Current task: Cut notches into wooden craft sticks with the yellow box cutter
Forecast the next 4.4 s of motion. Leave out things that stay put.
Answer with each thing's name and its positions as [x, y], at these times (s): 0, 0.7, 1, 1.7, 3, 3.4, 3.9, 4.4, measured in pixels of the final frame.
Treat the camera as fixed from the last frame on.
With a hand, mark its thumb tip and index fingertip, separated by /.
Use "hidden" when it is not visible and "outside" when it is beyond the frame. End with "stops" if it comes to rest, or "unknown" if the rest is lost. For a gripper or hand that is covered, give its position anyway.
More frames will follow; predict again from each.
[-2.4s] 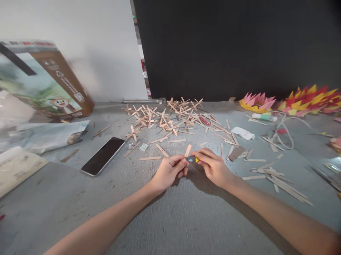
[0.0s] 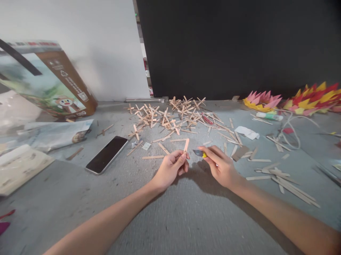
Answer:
yellow box cutter: [203, 154] [197, 160] [199, 160] [198, 160] stops
wooden craft stick: [186, 149] [189, 159] stops
left hand: [188, 153]/[188, 160] [194, 166]/[194, 149] [195, 165]/[190, 147] [196, 166]/[189, 147] [195, 166]/[191, 151] [193, 166]/[191, 153] [193, 167]/[191, 153] [193, 169]/[192, 154]
right hand: [207, 157]/[199, 147] [204, 161]/[194, 158] [207, 160]/[197, 155] [202, 160]/[196, 156] [201, 162]/[194, 159] stops

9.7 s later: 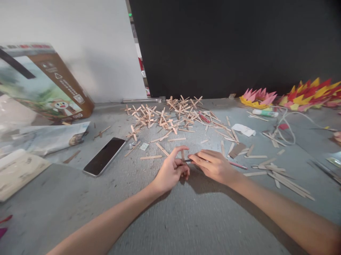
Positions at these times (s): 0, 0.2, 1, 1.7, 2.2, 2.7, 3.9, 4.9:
yellow box cutter: [191, 160] [192, 159] [191, 160] [195, 160] [202, 160] stops
left hand: [189, 167]/[187, 151] [188, 167]/[187, 152] [187, 167]/[187, 153] [190, 169]/[189, 152] [195, 171]/[189, 150] [195, 171]/[190, 153] [187, 156]/[186, 159] [188, 158]/[186, 163]
right hand: [197, 161]/[190, 158] [198, 161]/[190, 158] [195, 162]/[188, 158] [198, 161]/[191, 162] [191, 163]/[193, 162] [189, 162]/[191, 168] [191, 158]/[190, 161] [191, 161]/[191, 163]

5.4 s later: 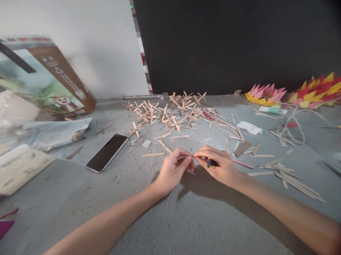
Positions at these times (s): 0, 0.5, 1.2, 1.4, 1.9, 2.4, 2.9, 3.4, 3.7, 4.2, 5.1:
yellow box cutter: [212, 164] [214, 159] [209, 156] [208, 154] [205, 154] [198, 157] stops
wooden craft stick: [187, 157] [186, 158] [193, 157] [194, 155] [189, 155] stops
left hand: [192, 156]/[191, 161] [192, 158]/[190, 160] [196, 165]/[195, 159] [194, 166]/[195, 156] [189, 162]/[191, 154] stops
right hand: [200, 160]/[194, 160] [199, 156]/[198, 156] [199, 157]/[192, 150] [197, 156]/[195, 142] [203, 161]/[208, 162] [202, 158]/[206, 161] [202, 159]/[206, 162] [201, 162]/[206, 162] stops

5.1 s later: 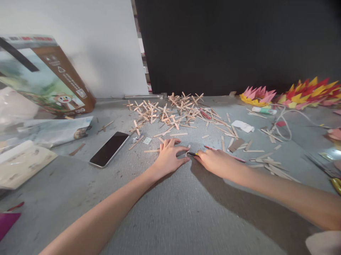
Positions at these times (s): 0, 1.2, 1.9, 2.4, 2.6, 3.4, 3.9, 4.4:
yellow box cutter: [195, 154] [199, 149] [194, 153] [199, 148] [199, 149] [201, 145] [201, 144] [205, 150]
wooden craft stick: [188, 151] hidden [185, 152] [185, 152] [185, 152] [183, 145] [185, 145] [188, 152]
left hand: [188, 159]/[189, 150] [190, 160]/[188, 144] [168, 141]/[171, 140] [167, 143]/[170, 140] [167, 143]/[171, 141] [185, 148]/[191, 148] [186, 146]/[188, 151] [192, 151]/[188, 155]
right hand: [198, 157]/[201, 158] [197, 155]/[197, 152] [198, 154]/[196, 153] [195, 151]/[198, 152] [195, 153]/[199, 155] [189, 149]/[193, 156] [191, 148]/[192, 151] [199, 150]/[197, 144]

